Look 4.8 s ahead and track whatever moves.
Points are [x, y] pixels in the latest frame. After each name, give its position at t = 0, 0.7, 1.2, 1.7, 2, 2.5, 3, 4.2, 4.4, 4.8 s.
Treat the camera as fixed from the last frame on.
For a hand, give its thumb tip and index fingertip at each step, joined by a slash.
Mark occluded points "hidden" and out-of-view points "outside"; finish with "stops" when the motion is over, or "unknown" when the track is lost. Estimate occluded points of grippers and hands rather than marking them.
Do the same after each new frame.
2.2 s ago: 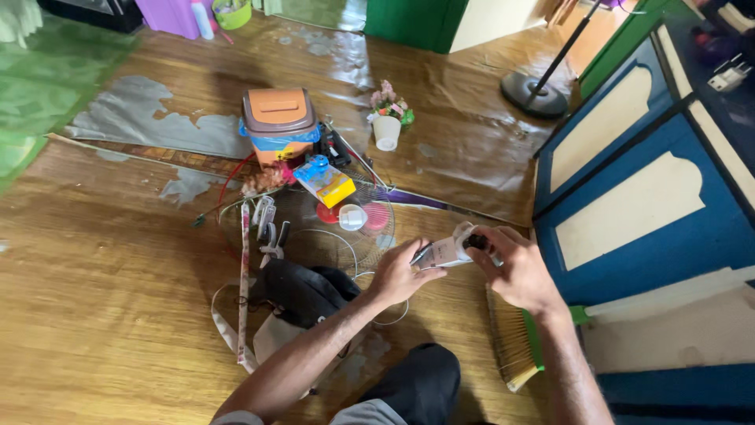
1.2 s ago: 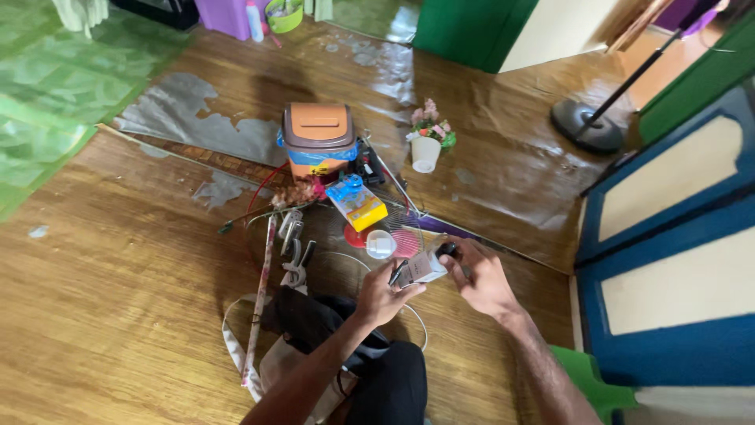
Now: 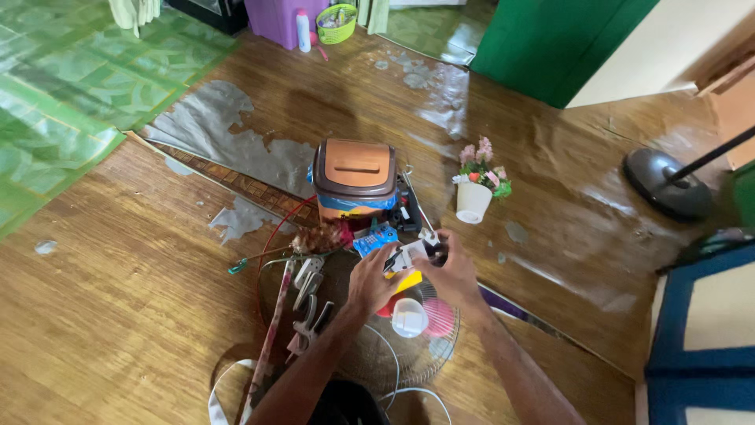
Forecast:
small white carton: [412, 254] [374, 170] [361, 179] [367, 182] hidden hidden hidden hidden hidden hidden
orange swing lid of trash bin: [356, 164] [356, 146] [359, 137] [353, 147] stops
thin black pen-like tool: [390, 262] hidden hidden hidden hidden [366, 207] [398, 227] [405, 354] [393, 335] [376, 333]
left hand: [411, 273]/[398, 243] [342, 214]/[349, 182] [342, 223]/[353, 181] [351, 225]/[352, 181] [353, 224]/[352, 186] [355, 217]/[355, 193] [414, 210]/[422, 216] [411, 359]/[405, 351] [380, 348]/[378, 340] [379, 334]/[379, 326]
right hand: [416, 261]/[436, 236] [375, 179]/[385, 158] [369, 192]/[366, 171] [379, 203]/[371, 178] [375, 212]/[366, 188] [391, 218]/[383, 197] [405, 253]/[411, 227] [433, 394]/[431, 388] [413, 394]/[417, 387] [408, 386]/[413, 377]

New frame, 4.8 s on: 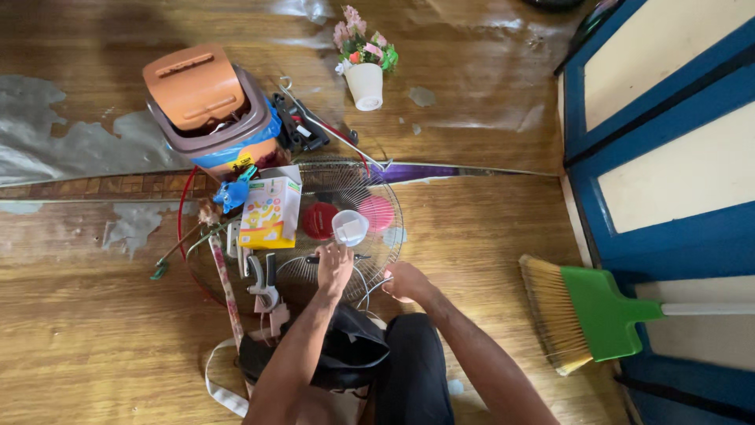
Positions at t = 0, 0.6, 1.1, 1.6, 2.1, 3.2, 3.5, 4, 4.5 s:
thin black pen-like tool: [337, 257] [323, 249] stops
left hand: [342, 256]/[339, 249] [361, 251]/[363, 243] [494, 289]/[492, 269] outside outside outside outside outside outside
right hand: [385, 287]/[387, 278] [396, 274]/[397, 257] [521, 325]/[528, 299] outside outside outside outside outside outside

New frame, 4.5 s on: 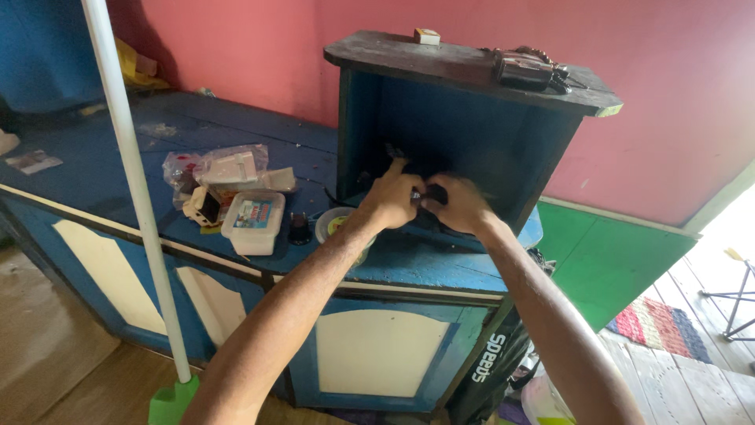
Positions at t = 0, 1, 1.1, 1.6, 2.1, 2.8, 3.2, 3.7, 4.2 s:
black glasses case with white lettering: hidden [397, 162] [393, 164] [274, 255] outside outside outside outside outside
black plastic bag: [429, 198] [461, 182] [461, 184] [384, 250] [169, 402] outside outside outside outside
left hand: [417, 203]/[423, 189] [407, 181]/[405, 152] [405, 190]/[398, 159] [282, 287]/[258, 254] outside outside outside outside outside
right hand: [424, 203]/[424, 189] [467, 179]/[476, 167] [467, 177]/[473, 164] [409, 254]/[403, 240] [199, 402]/[218, 389] outside outside outside outside

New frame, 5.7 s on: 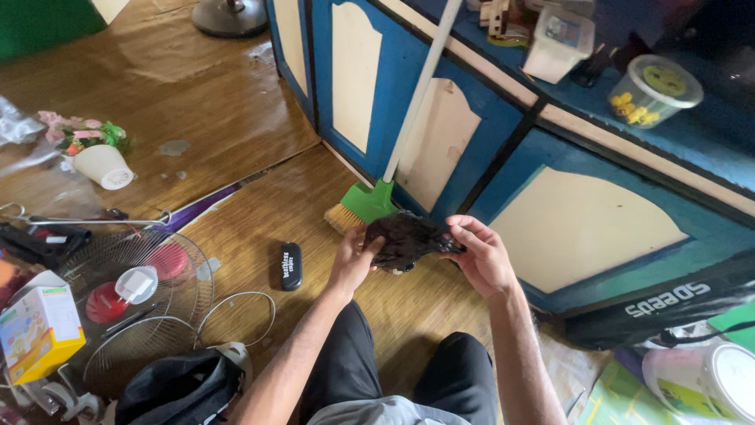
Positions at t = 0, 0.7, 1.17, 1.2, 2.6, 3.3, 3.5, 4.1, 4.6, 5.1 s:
black plastic bag: [406, 240] [422, 283] [424, 280] [424, 284] [457, 283] [420, 281] [399, 274] [367, 302] [354, 279] [365, 288]
left hand: [380, 240]/[372, 228] [426, 263]/[428, 255] [428, 262]/[419, 233] [428, 262]/[417, 231] [458, 262]/[455, 257] [413, 253]/[412, 248] [373, 246]/[368, 243] [361, 274]/[357, 270] [312, 263]/[307, 260] [358, 297]/[357, 285]
right hand: [458, 226]/[452, 222] [443, 242]/[433, 237] [434, 274]/[432, 255] [434, 275]/[432, 257] [475, 278]/[480, 255] [428, 268]/[432, 252] [428, 255]/[433, 248] [380, 267]/[383, 258] [382, 250]/[383, 248] [379, 253]/[373, 234]

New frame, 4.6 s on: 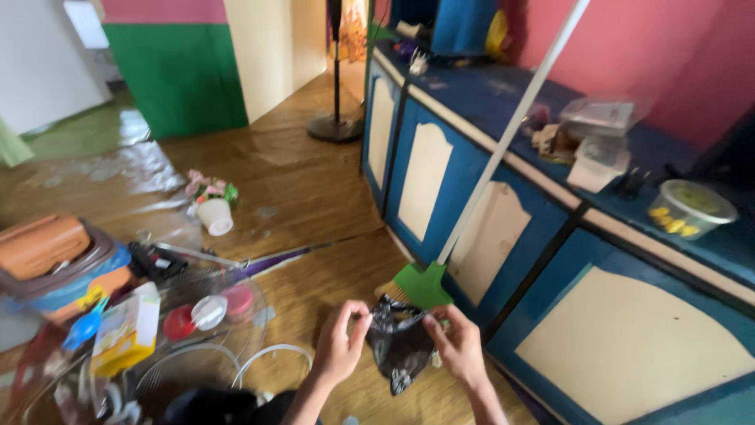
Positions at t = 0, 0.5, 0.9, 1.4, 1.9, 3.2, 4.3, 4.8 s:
black plastic bag: [400, 342] [409, 352] [403, 343] [391, 315] [386, 321] [380, 322] [378, 331] [375, 340]
left hand: [367, 318]/[362, 313] [404, 353]/[404, 343] [376, 344]/[380, 335] [351, 342]/[379, 299] [340, 336]/[362, 300] [330, 344]/[334, 319] [332, 358]/[337, 351] [327, 359]/[339, 352]
right hand: [428, 322]/[429, 321] [425, 325]/[422, 304] [431, 321]/[424, 312] [402, 346]/[416, 303] [420, 321]/[410, 309] [406, 308]/[384, 303] [409, 319]/[402, 311] [399, 330]/[400, 313]

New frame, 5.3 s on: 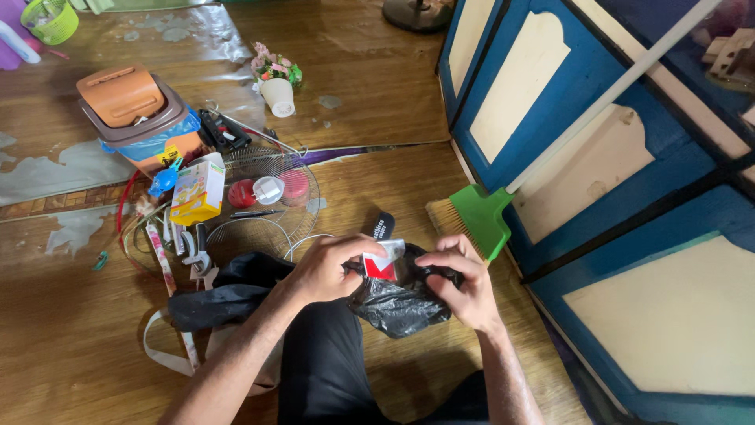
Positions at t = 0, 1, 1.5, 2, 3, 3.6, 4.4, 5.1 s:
black plastic bag: [405, 297] [406, 308] [419, 291] [432, 278] [454, 270] [468, 273] [520, 334] [611, 335]
small red and clear packet: [382, 261] [397, 272] [424, 279] [448, 286] hidden hidden hidden hidden
left hand: [357, 267]/[381, 252] [362, 268]/[387, 274] [394, 271]/[403, 261] [407, 299]/[402, 278] [453, 289]/[455, 271] [440, 280]/[448, 272] [533, 324]/[535, 325] [623, 332]/[620, 330]
right hand: [431, 281]/[422, 264] [427, 263]/[427, 254] [440, 287]/[419, 280] [473, 279]/[457, 267] [464, 264]/[469, 238] [519, 258]/[536, 246] [514, 352]/[533, 298] [615, 361]/[617, 333]

